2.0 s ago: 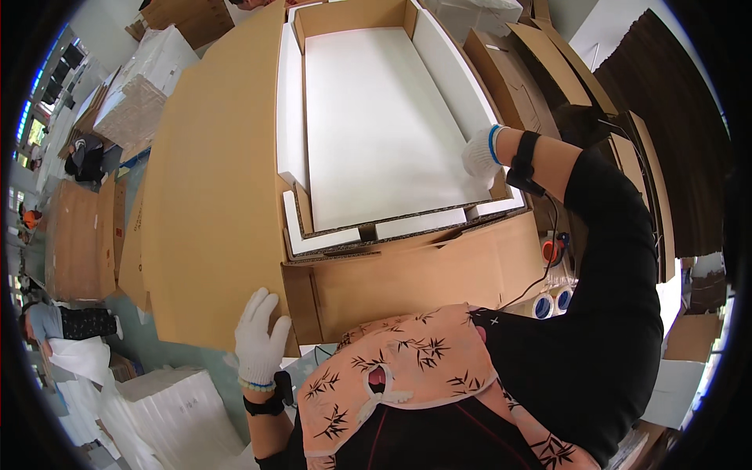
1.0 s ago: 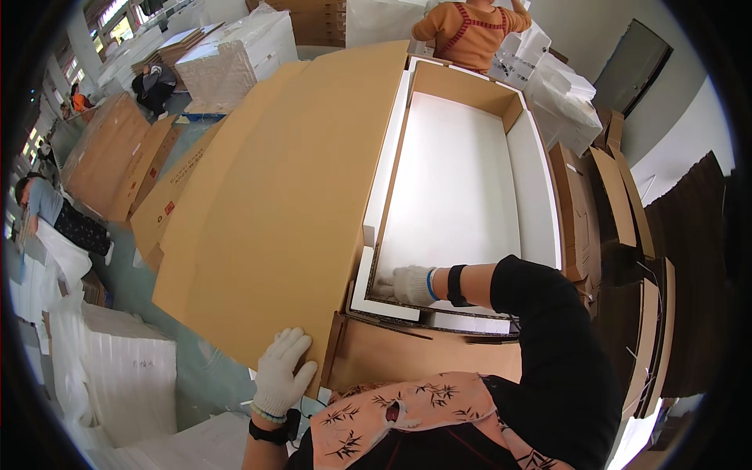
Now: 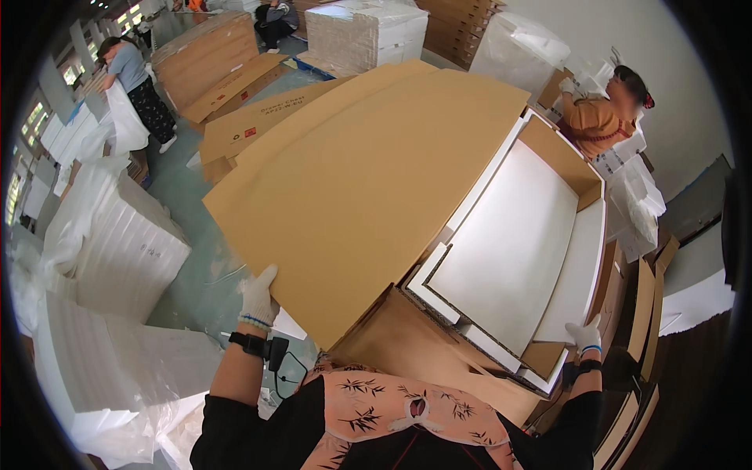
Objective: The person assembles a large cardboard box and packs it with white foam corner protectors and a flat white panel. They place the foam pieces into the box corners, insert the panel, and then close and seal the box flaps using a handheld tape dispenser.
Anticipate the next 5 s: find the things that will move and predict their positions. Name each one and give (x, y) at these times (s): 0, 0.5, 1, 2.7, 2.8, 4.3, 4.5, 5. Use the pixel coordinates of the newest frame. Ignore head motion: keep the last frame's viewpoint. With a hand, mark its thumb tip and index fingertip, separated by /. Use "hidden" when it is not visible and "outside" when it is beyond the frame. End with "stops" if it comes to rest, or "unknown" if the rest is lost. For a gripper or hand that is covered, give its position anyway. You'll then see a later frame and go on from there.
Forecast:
large cardboard box packed with foam and a white panel: (452, 235) (451, 214) (274, 123) hidden hidden hidden hidden hidden
large foldable cardboard box: hidden (298, 310) hidden (409, 239) (411, 241) (476, 299) (473, 303) (487, 276)
left hand: (269, 268)/(272, 258) (263, 147)/(268, 122) (144, 114)/(157, 96) (262, 242)/(248, 236) (259, 238)/(246, 233) (408, 276)/(392, 251) (406, 268)/(390, 251) (416, 272)/(403, 257)
right hand: (572, 323)/(585, 313) (530, 294)/(528, 293) (405, 124)/(400, 121) (371, 372)/(382, 351) (360, 368)/(370, 347) (409, 340)/(432, 329) (490, 361)/(514, 363) (527, 395)/(536, 401)

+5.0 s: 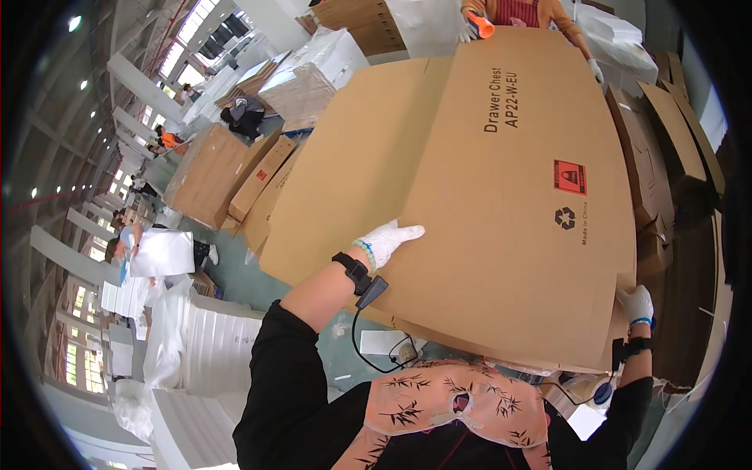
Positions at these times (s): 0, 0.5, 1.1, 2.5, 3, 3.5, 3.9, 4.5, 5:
large foldable cardboard box: (511, 200) (513, 201) (528, 210) (518, 215) (510, 206) (486, 217) (479, 198) (483, 195) (523, 227)
orange and blue tape dispenser: (639, 329) (639, 329) (639, 329) hidden hidden hidden (400, 308) (405, 213) (474, 366)
left hand: (420, 229)/(414, 225) (412, 233)/(415, 221) (417, 230)/(404, 202) (440, 245)/(453, 208) (462, 242)/(470, 205) (435, 249)/(463, 228) (454, 250)/(474, 231) (452, 248)/(473, 229) (408, 265)/(430, 242)
right hand: (621, 293)/(634, 294) (606, 307)/(612, 284) (581, 320)/(586, 309) (624, 255)/(610, 245) (544, 309)/(545, 302) (562, 281)/(565, 278) (423, 302)/(424, 294) (408, 267)/(415, 260) (490, 359)/(498, 344)

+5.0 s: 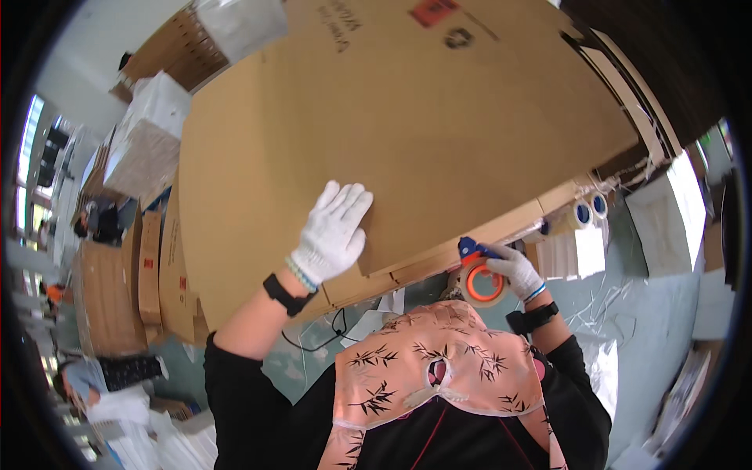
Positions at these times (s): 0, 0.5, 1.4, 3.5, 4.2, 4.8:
large foldable cardboard box: (447, 123) (378, 129) (385, 118) (364, 124) (331, 101) (341, 111)
orange and blue tape dispenser: (481, 277) (517, 201) (558, 168) hidden (577, 158) (577, 158)
left hand: (356, 232)/(364, 193) (316, 250)/(300, 244) (315, 219)/(326, 234) (317, 232)/(282, 212) (347, 198)/(331, 178) (354, 210)/(338, 208)
right hand: (488, 262)/(480, 247) (515, 189)/(505, 186) (559, 169)/(565, 157) (479, 87)/(472, 95) (387, 153)/(391, 152) (509, 133)/(519, 134)

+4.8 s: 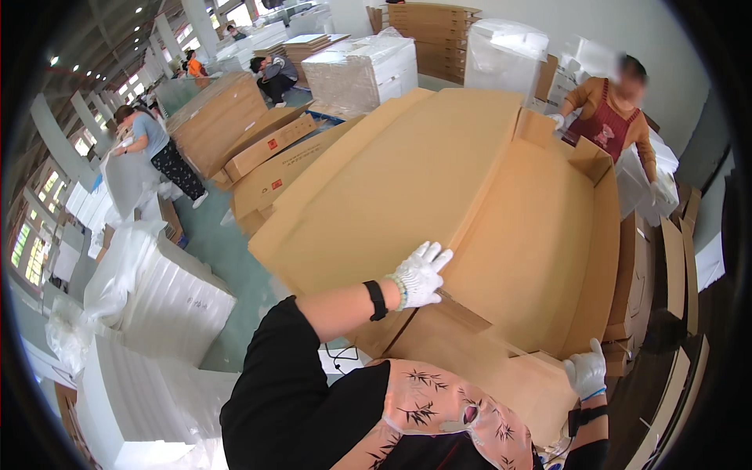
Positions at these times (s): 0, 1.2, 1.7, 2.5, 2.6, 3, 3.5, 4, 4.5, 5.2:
large foldable cardboard box: (499, 235) (521, 239) (519, 248) (517, 249) (522, 239) (537, 219) (548, 220) stops
short cardboard insert strip: (666, 405) (666, 407) (695, 379) (532, 329) (530, 328) (501, 304) stops
left hand: (438, 298)/(431, 285) (401, 291)/(415, 262) (408, 293)/(420, 266) (434, 288)/(447, 259) (428, 290)/(435, 269) (446, 269)/(449, 254) (465, 265)/(487, 246) (440, 421)/(451, 408) (443, 455)/(451, 440) (441, 449)/(450, 436)
right hand: (568, 360)/(573, 367) (620, 467)/outside (660, 428)/(667, 425) (560, 355)/(563, 348) (553, 352)/(560, 346) (482, 432)/(484, 434) outside outside outside outside

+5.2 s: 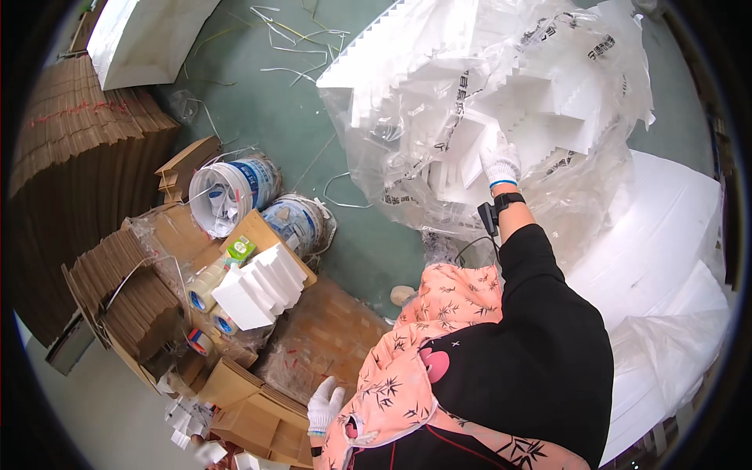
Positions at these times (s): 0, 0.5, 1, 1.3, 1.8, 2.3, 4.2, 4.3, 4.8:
large foldable cardboard box: (259, 423) (259, 423) (259, 423) (259, 423) (259, 423) (301, 422) (297, 425) (295, 425) (286, 432)
white foam corner protector: hidden (447, 183) (287, 469) outside outside (277, 467) (331, 469) stops
white foam corner protector: hidden (431, 133) outside outside outside (276, 465) (251, 439) stops
left hand: (337, 391)/(331, 382) (319, 397)/(307, 381) outside outside outside outside (353, 467)/(344, 467) stops
right hand: (484, 148)/(499, 134) (489, 181)/(475, 169) (281, 460)/(270, 447) outside (267, 469)/outside (265, 460)/(265, 461) (252, 439)/(251, 436) (253, 439)/(252, 436) (273, 375)/(256, 367)

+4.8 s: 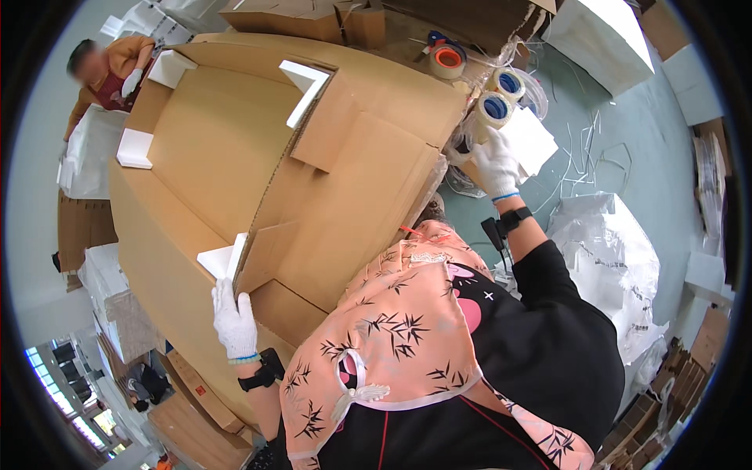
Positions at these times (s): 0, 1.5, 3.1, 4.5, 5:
small flat white foam pad: (529, 141) (267, 177) (270, 168) stops
long cardboard insert strip: hidden hidden outside (253, 51) (169, 235)
left hand: (240, 297)/(225, 282) (265, 269)/(243, 259) (345, 229)/(331, 229) unknown
right hand: (476, 148)/(488, 130) (295, 130)/(281, 134) outside (524, 45)/(508, 44) (451, 18)/(447, 34)

